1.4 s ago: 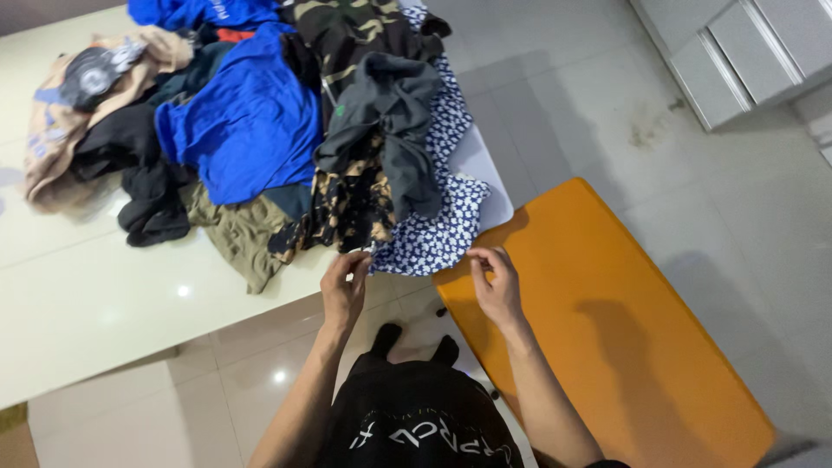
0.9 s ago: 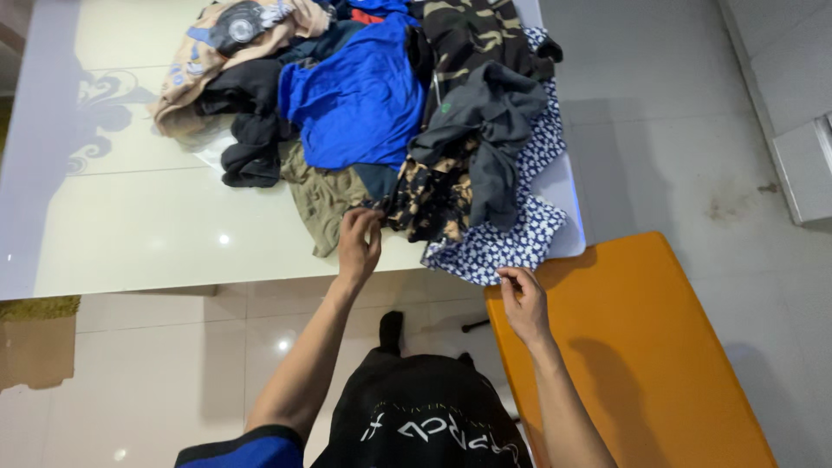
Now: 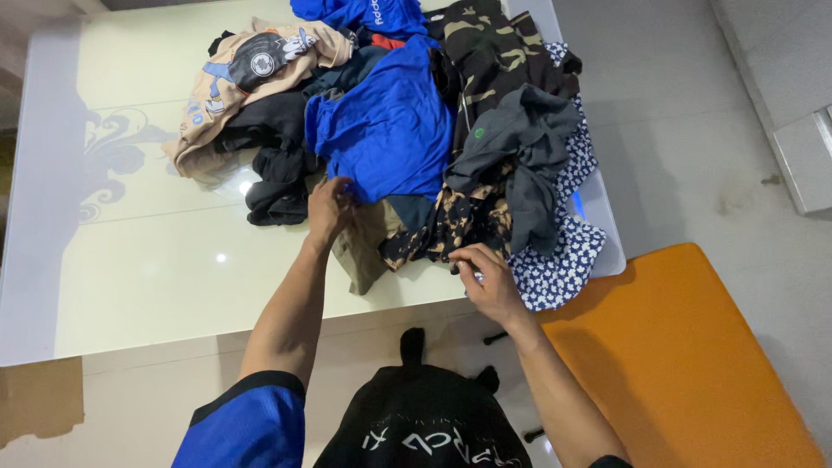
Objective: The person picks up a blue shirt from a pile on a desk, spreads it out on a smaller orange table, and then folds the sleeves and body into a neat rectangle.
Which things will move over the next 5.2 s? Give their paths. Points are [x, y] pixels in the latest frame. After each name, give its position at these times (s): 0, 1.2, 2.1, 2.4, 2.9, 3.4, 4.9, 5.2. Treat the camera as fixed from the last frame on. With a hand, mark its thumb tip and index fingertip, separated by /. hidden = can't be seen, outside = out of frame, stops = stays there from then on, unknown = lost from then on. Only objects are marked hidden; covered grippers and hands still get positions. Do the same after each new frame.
plain blue T-shirt: [383, 126] [407, 172] [287, 122] [246, 152] [406, 184] [475, 237] [591, 371] [591, 371]
left hand: [347, 197]/[350, 181] [401, 214]/[380, 173] [252, 118]/[269, 101] [207, 147]/[231, 121] [416, 211]/[409, 172] [399, 175]/[421, 170] [596, 288]/[596, 282] [601, 383]/[595, 377]
right hand: [461, 263]/[454, 255] [407, 255]/[397, 240] [452, 262]/[453, 226] [450, 246]/[452, 209] [443, 226]/[441, 210] [596, 276]/[547, 253] [675, 456]/[658, 454] [611, 433]/[610, 441]

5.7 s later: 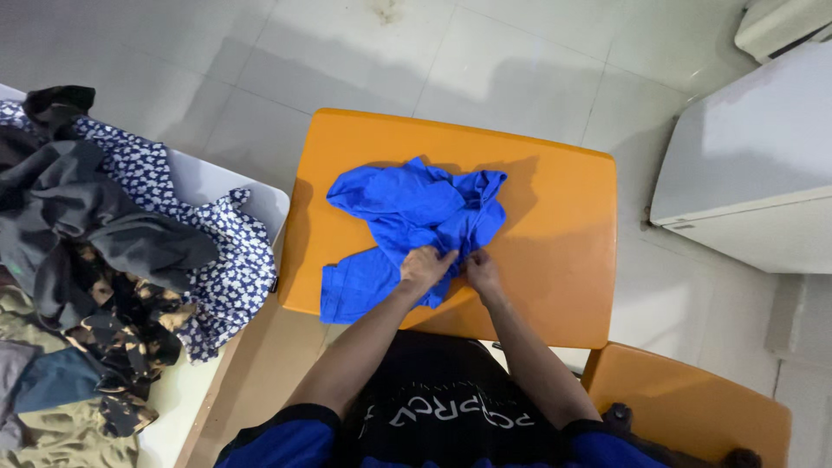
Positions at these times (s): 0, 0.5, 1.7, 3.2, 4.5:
plain blue T-shirt: [413, 227] [426, 227] [426, 238] [456, 223] [502, 122]
left hand: [456, 252]/[439, 266] [396, 219]/[398, 228] [355, 272]/[359, 274] [415, 232]/[400, 217] [360, 30]/outside
right hand: [465, 253]/[461, 253] [519, 243]/[503, 237] [549, 266]/[552, 256] [478, 243]/[516, 219] [675, 133]/[673, 125]

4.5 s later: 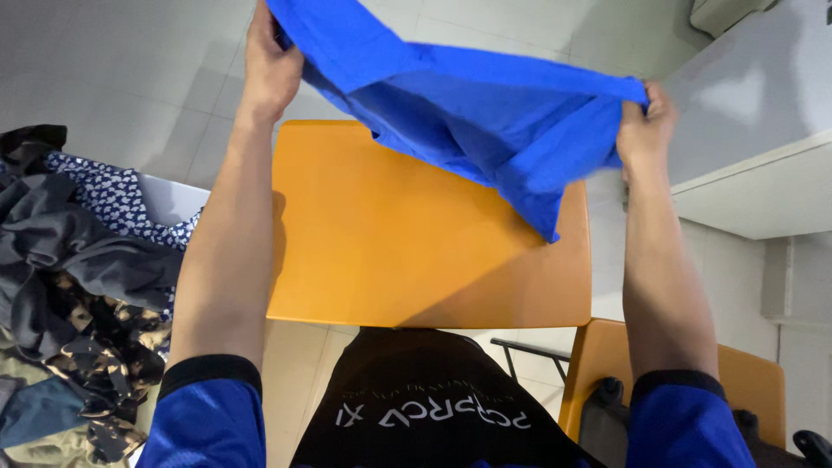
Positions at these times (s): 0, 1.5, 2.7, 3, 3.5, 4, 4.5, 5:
plain blue T-shirt: [462, 110] [414, 257] [418, 256] [422, 253] [426, 258] [433, 264] [430, 265] [423, 268]
left hand: [305, 36]/[300, 4] [288, 331]/[289, 316] [325, 246]/[304, 224] [318, 249]/[311, 235] [312, 268]/[293, 245] [350, 214]/[351, 208] [353, 236]/[347, 225] [320, 235]/[316, 231]
right hand: [626, 99]/[623, 91] [532, 328]/[522, 304] [506, 274]/[522, 263] [504, 277]/[507, 275] [527, 275]/[528, 278] [536, 230]/[543, 211] [525, 237]/[538, 227] [554, 252]/[559, 256]

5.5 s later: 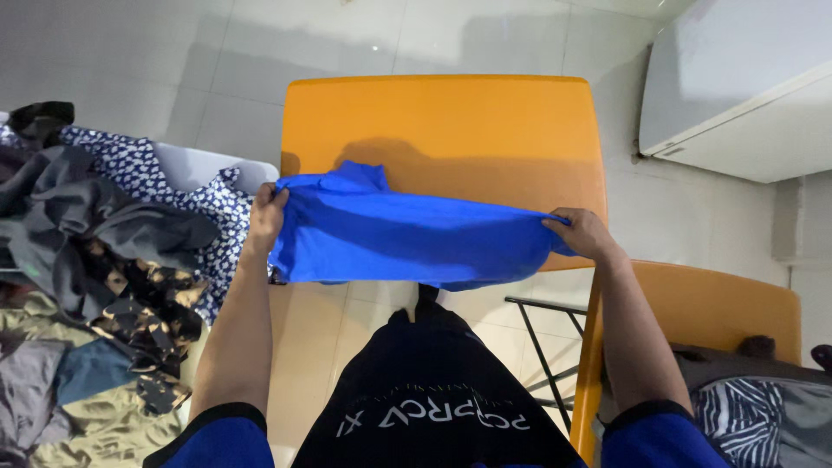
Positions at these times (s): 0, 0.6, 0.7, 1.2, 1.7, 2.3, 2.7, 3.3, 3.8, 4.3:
plain blue T-shirt: [413, 237] [414, 260] [412, 262] [433, 243] [439, 202] [437, 216] [432, 158] [435, 171] [438, 180] [438, 192]
left hand: [285, 192]/[285, 191] [288, 198]/[294, 208] [283, 199]/[290, 203] [285, 181]/[291, 180] [264, 145]/[279, 134] [294, 129]/[307, 132] [279, 52]/[278, 58] [328, 195]/[315, 180] [305, 246]/[296, 254] [294, 272]/[289, 283]
right hand: [546, 219]/[549, 221] [552, 290]/[560, 273] [564, 296]/[566, 276] [595, 227]/[598, 222] [606, 124]/[608, 117] [562, 129]/[560, 121] [567, 66]/[578, 45] [565, 170]/[575, 156] [582, 209]/[591, 220] [592, 242]/[603, 248]

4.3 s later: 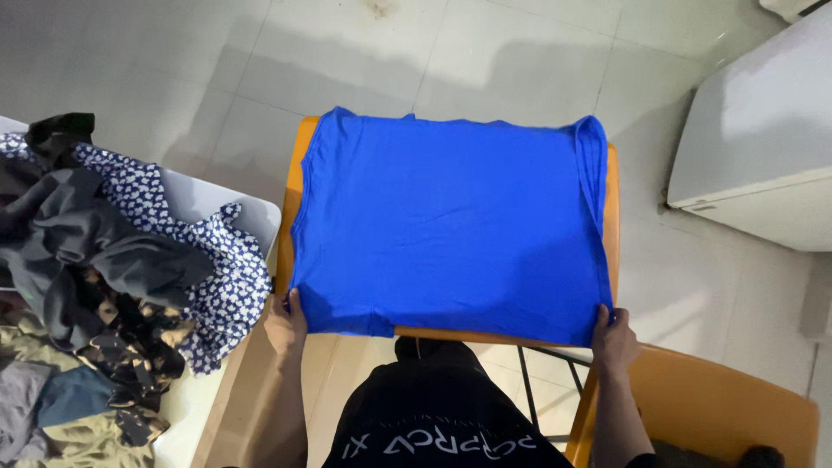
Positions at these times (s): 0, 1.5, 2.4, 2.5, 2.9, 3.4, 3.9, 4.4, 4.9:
plain blue T-shirt: [449, 227] [442, 231] [437, 237] [438, 238] [438, 245] [448, 240] [447, 223] [437, 223] [437, 223]
left hand: [294, 291]/[288, 300] [441, 208]/[439, 187] [447, 202]/[438, 174] [444, 203]/[436, 175] [344, 142]/[331, 129] [321, 126]/[312, 133] [326, 103]/[311, 101] [424, 189]/[416, 166] [423, 188]/[414, 165]
right hand: [602, 304]/[613, 310] [587, 163]/[588, 163] [588, 147]/[595, 136] [588, 146]/[592, 138] [582, 149]/[590, 147] [592, 150]/[592, 148] [592, 136]/[601, 125] [487, 174]/[493, 151] [573, 168]/[599, 153]

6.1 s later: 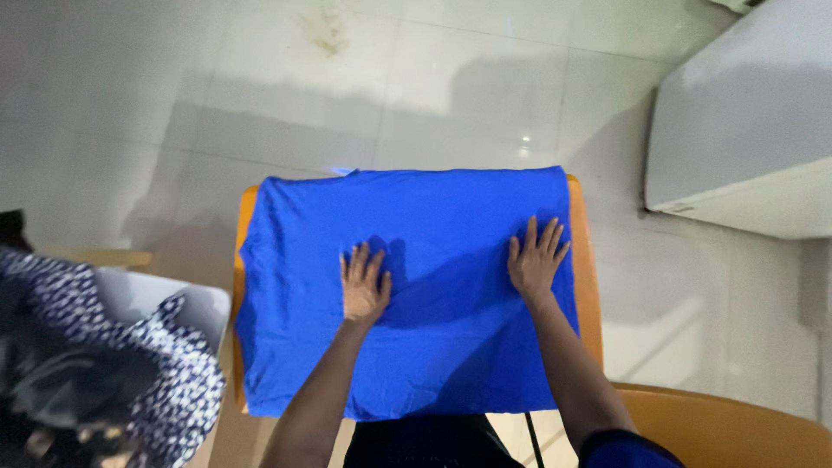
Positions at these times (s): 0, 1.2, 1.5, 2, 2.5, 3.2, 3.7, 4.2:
plain blue T-shirt: [410, 292] [410, 292] [410, 292] [410, 292] [404, 281] [401, 297] [397, 302] [398, 273]
left hand: [385, 272]/[377, 250] [347, 368]/[327, 347] [348, 386]/[334, 359] [262, 387]/[216, 385] [267, 388]/[266, 384] [283, 460]/[299, 444] [249, 462]/[271, 436] [230, 338]/[248, 334]
right hand: [514, 239]/[536, 217] [485, 362]/[500, 338] [470, 366]/[482, 341] [550, 390]/[576, 389] [550, 391]/[560, 386] [564, 401]/[558, 397] [581, 405]/[578, 390] [584, 361]/[580, 350]

